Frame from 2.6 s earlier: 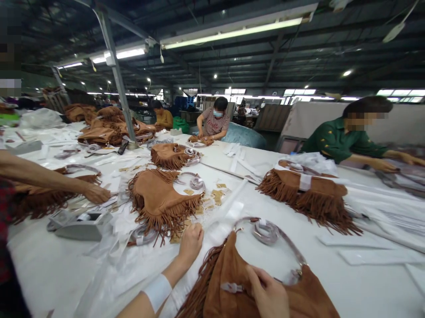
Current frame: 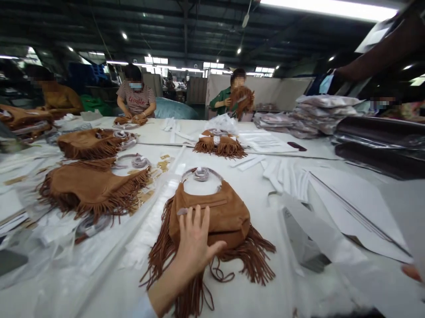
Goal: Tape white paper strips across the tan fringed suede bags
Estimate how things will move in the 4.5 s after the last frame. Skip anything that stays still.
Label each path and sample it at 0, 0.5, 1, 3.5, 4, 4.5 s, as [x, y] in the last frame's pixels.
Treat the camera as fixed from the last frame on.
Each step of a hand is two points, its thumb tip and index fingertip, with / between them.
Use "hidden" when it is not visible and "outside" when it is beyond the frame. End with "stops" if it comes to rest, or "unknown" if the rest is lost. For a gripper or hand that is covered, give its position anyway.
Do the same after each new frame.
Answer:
tan fringed suede bag: [209, 219] [211, 221] [211, 219] [215, 227] [214, 224] [213, 223]
white paper strip: hidden hidden hidden [207, 197] [203, 194] [208, 218]
left hand: [214, 235]/[203, 205] [216, 258]/[213, 228] [203, 247]/[216, 229] [204, 192]/[202, 193] [202, 184]/[202, 184] [195, 234]/[185, 213]

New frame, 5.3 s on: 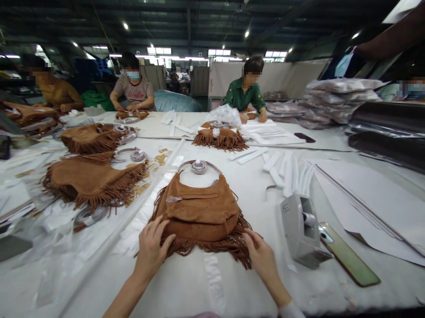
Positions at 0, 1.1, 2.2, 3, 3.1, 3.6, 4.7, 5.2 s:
tan fringed suede bag: [201, 212] [205, 216] [211, 217] [210, 218] [212, 217] [212, 214] [203, 223] [203, 220]
left hand: [172, 234]/[169, 220] [207, 215]/[204, 217] [197, 221]/[200, 219] unknown
right hand: [243, 236]/[241, 230] [253, 225]/[246, 226] [268, 215]/[270, 216] [243, 200]/[245, 207] [240, 194]/[243, 194] [178, 207]/[180, 211] [244, 197]/[238, 210] [244, 198]/[240, 212]

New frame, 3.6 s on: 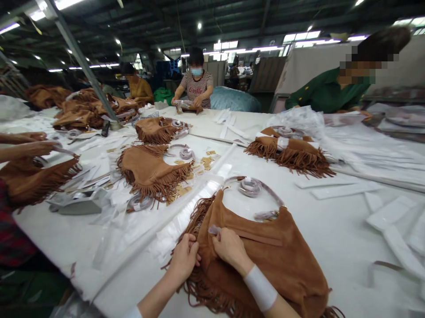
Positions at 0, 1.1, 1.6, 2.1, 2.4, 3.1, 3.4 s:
tan fringed suede bag: [256, 258] [248, 264] [245, 256] [248, 260] [249, 258] [251, 258] [247, 258]
left hand: [195, 242]/[196, 243] [200, 243]/[203, 241] [194, 238]/[194, 240] [233, 249]/[229, 257] [251, 293]/[252, 262] [262, 257]/[251, 268] [259, 256]/[246, 264]
right hand: [215, 234]/[216, 241] [330, 274]/[307, 283] [324, 271]/[311, 287] unknown

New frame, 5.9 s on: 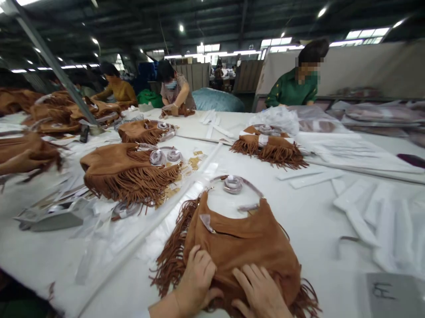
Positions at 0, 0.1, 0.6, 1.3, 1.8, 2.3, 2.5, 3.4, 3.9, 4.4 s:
tan fringed suede bag: [238, 252] [241, 260] [235, 260] [233, 263] [235, 267] [236, 266] [235, 264] [238, 265] [238, 261] [237, 260]
left hand: [223, 294]/[217, 279] [221, 296]/[216, 285] [206, 292]/[205, 283] [232, 307]/[235, 286] [265, 310]/[256, 309] [269, 297]/[257, 293] [268, 302]/[256, 296] [275, 302]/[259, 295] stops
right hand: [238, 303]/[236, 281] [238, 304]/[237, 290] [244, 299]/[241, 309] outside/[269, 308] [302, 311]/outside outside outside outside outside outside

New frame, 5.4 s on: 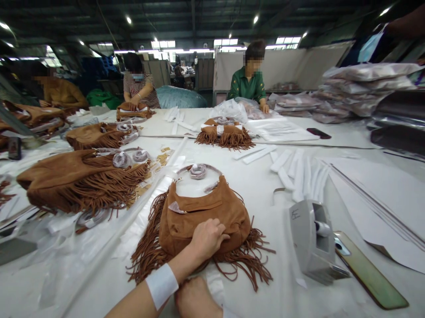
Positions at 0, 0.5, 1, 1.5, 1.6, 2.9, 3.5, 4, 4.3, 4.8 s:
left hand: [229, 236]/[220, 235] [228, 236]/[219, 236] [233, 245]/[229, 238] [229, 238]/[233, 240] [230, 238]/[233, 241] [199, 232]/[197, 234] [197, 228]/[196, 236] [186, 260]/[182, 238] [183, 257]/[184, 244] [180, 253]/[180, 252]
right hand: [171, 302]/[173, 311] [232, 262]/[228, 261] [250, 216]/[247, 221] [243, 213]/[243, 218] [243, 214]/[243, 217] [204, 229]/[204, 235] [196, 253]/[201, 240] [201, 254]/[203, 242] [202, 255]/[204, 245] [212, 251]/[211, 254]

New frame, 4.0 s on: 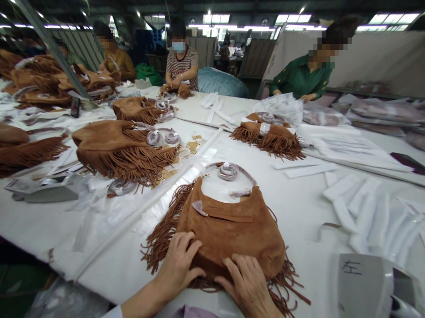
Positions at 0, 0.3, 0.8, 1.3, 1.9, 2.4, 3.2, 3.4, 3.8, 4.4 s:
tan fringed suede bag: [229, 231] [229, 233] [226, 237] [226, 241] [227, 244] [224, 243] [223, 245] [222, 244] stops
left hand: [200, 269]/[201, 244] [198, 263]/[202, 251] [194, 257]/[194, 256] [202, 262]/[201, 269] [199, 271]/[217, 267] [196, 268]/[206, 264] [215, 259]/[203, 256] [216, 255]/[204, 251] [199, 258]/[192, 258] [202, 259]/[192, 256]
right hand: [221, 274]/[224, 261] [222, 276]/[225, 263] [231, 272]/[230, 275] [246, 284]/[253, 288] [247, 303]/[232, 283] [250, 286]/[235, 278] [241, 271]/[248, 276] [241, 261]/[248, 267] [240, 258]/[247, 265] [239, 258]/[246, 264]

